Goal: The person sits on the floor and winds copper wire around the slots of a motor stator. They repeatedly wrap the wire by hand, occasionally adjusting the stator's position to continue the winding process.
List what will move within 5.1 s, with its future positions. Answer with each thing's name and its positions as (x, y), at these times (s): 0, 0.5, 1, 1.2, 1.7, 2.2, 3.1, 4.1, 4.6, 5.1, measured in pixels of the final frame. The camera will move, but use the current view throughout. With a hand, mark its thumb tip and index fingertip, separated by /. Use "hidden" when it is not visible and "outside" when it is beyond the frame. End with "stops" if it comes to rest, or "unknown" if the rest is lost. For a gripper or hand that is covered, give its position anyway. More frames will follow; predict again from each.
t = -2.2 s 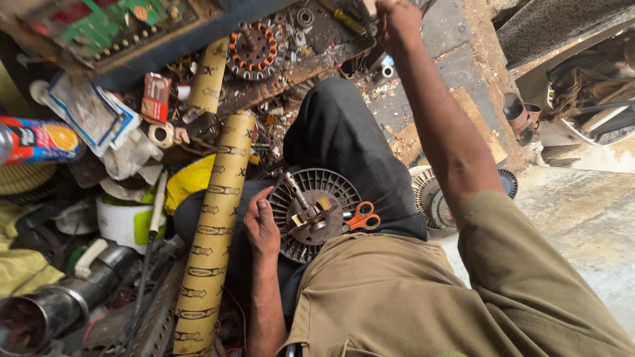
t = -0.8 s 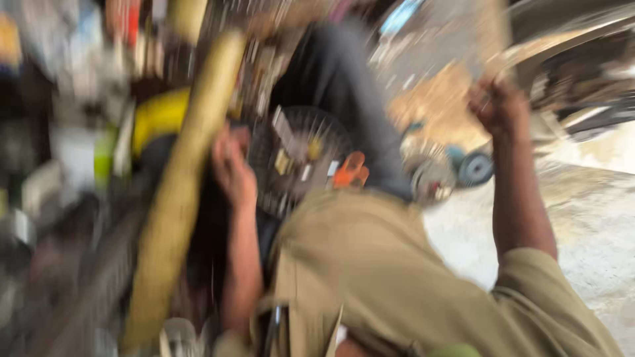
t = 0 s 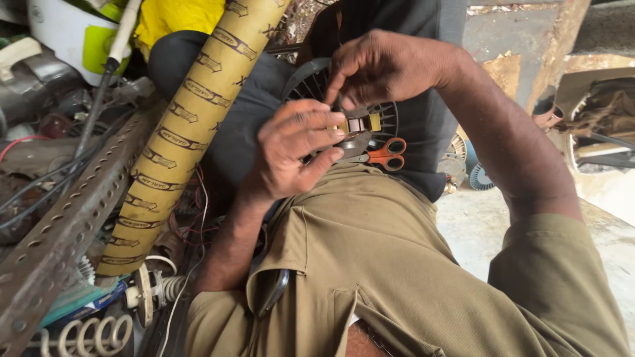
motor stator with metal shaft: (355, 125) (347, 116) (344, 112) (349, 112) (351, 116) (344, 116) (341, 121) (343, 125) (345, 125) (345, 117)
thin copper wire: (338, 30) (385, 72) (376, 66) (379, 8) (338, 41) (347, 43) (361, 45) hidden hidden (352, 25)
left hand: (343, 145)/(340, 131) (364, 103)/(338, 90) (369, 141)/(360, 134) (340, 136)/(333, 133) (345, 111)/(342, 103) (373, 73)/(365, 61) (339, 153)/(343, 144) (370, 87)/(356, 70) (343, 101)/(331, 103) (351, 142)/(345, 143)
right hand: (351, 105)/(331, 103) (412, 56)/(407, 54) (383, 175)/(367, 164) (357, 80)/(357, 74) (376, 173)/(375, 162) (404, 92)/(400, 87) (374, 125)/(367, 114) (397, 95)/(398, 91) (381, 39)/(377, 39) (364, 101)/(364, 100)

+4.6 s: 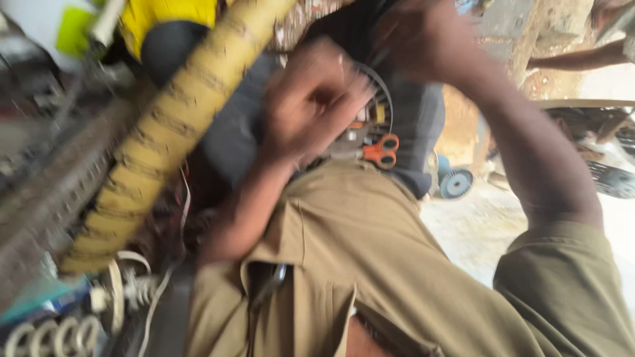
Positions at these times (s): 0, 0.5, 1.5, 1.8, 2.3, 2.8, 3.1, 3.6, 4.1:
motor stator with metal shaft: (357, 119) (354, 112) (363, 111) (362, 109) (367, 102) (372, 110) (356, 109) (346, 104) (364, 94)
thin copper wire: hidden (367, 24) (335, 25) (351, 32) (361, 40) (365, 31) (347, 18) (370, 19) hidden
left hand: (357, 95)/(345, 96) (359, 137)/(354, 137) (349, 121)/(343, 103) (358, 114)/(358, 104) (361, 112)/(360, 102) (364, 124)/(359, 101) (273, 79)/(260, 57) (363, 86)/(357, 74) (354, 110)/(345, 105)
right hand: (389, 43)/(385, 43) (372, 99)/(372, 98) (407, 64)/(419, 35) (374, 113)/(383, 105) (379, 107)/(387, 100) (389, 122)/(401, 84) (359, 84)/(336, 81) (398, 116)/(394, 113) (366, 42)/(365, 32)

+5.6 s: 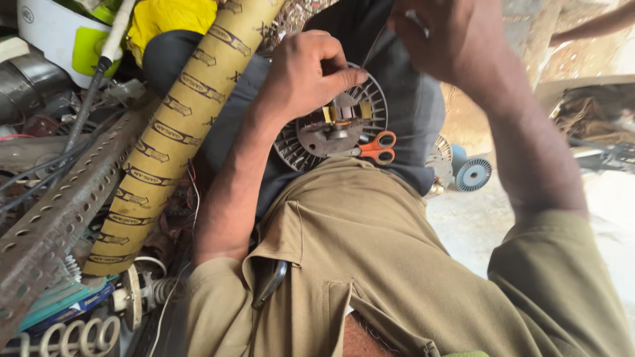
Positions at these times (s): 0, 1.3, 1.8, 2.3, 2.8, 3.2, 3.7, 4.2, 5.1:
motor stator with metal shaft: (337, 115) (343, 109) (344, 110) (346, 132) (361, 120) (372, 131) (360, 119) (354, 119) (349, 123)
thin copper wire: (372, 50) (351, 5) (353, 34) (373, 12) outside hidden hidden hidden hidden
left hand: (357, 69)/(335, 67) (331, 125)/(325, 123) (347, 101)/(345, 91) (374, 85)/(357, 74) (344, 139)/(338, 140) (351, 136)/(342, 120) (343, 122)/(347, 113) (338, 121)/(342, 112) (335, 127)/(338, 121)

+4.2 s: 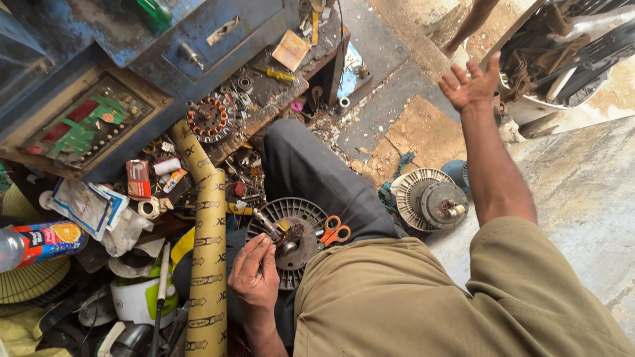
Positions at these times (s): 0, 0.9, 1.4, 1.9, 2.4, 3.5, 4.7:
motor stator with metal shaft: (280, 236) (278, 241) (280, 243) (280, 241) (282, 241) (274, 241) (261, 246)
thin copper wire: hidden hidden hidden hidden hidden (244, 235) (219, 219)
left hand: (271, 246)/(267, 240) (273, 251)/(268, 247) (274, 251)/(269, 249) (274, 251)/(269, 248) (276, 250)/(271, 247) (222, 239)/(219, 238) (256, 238)/(251, 236)
right hand: (503, 42)/(468, 53) (435, 88)/(412, 100) (413, 117)/(393, 130) (402, 117)/(384, 129) (401, 118)/(381, 130) (274, 226)/(267, 230) (299, 253)/(290, 254)

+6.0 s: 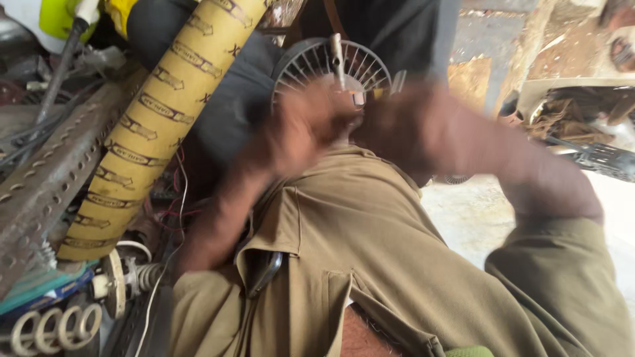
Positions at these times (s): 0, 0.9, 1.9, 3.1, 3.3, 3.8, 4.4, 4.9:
thin copper wire: (332, 18) hidden (379, 31) (369, 33) (362, 60) (382, 8) (371, 7) (327, 8)
left hand: (349, 108)/(345, 103) (352, 88)/(336, 85) (358, 126)/(362, 115) (353, 139)/(359, 127) (348, 102)/(338, 99) (354, 130)/(355, 118) (346, 128)/(342, 125) (362, 95)/(365, 85)
right hand: (378, 140)/(370, 132) (381, 41)/(381, 37) (385, 122)/(373, 113) (377, 129)/(373, 122) (370, 42)/(371, 37) (379, 92)/(371, 83) (369, 93)/(363, 88) (385, 140)/(385, 135)

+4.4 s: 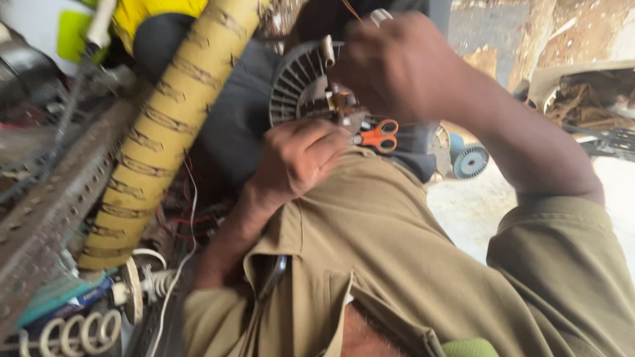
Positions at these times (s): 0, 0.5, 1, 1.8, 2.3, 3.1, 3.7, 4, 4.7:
motor stator with metal shaft: (335, 102) (342, 99) (332, 103) (332, 110) (341, 98) (336, 103) (330, 113) (335, 107) (318, 112)
thin copper wire: (351, 10) (307, 14) (347, 16) (352, 34) (312, 29) (358, 19) (354, 45) (360, 51) (345, 24)
left hand: (335, 131)/(331, 127) (348, 96)/(350, 86) (363, 67)/(354, 55) (325, 119)/(321, 110) (359, 79)/(357, 73) (337, 134)/(340, 123) (348, 77)/(330, 71) (342, 108)/(334, 103) (324, 135)/(316, 131)
right hand: (356, 94)/(349, 90) (374, 140)/(374, 135) (386, 117)/(374, 111) (355, 110)/(341, 104) (382, 150)/(371, 140) (372, 111)/(364, 103) (369, 58)/(373, 54) (353, 137)/(348, 130) (351, 108)/(350, 104)

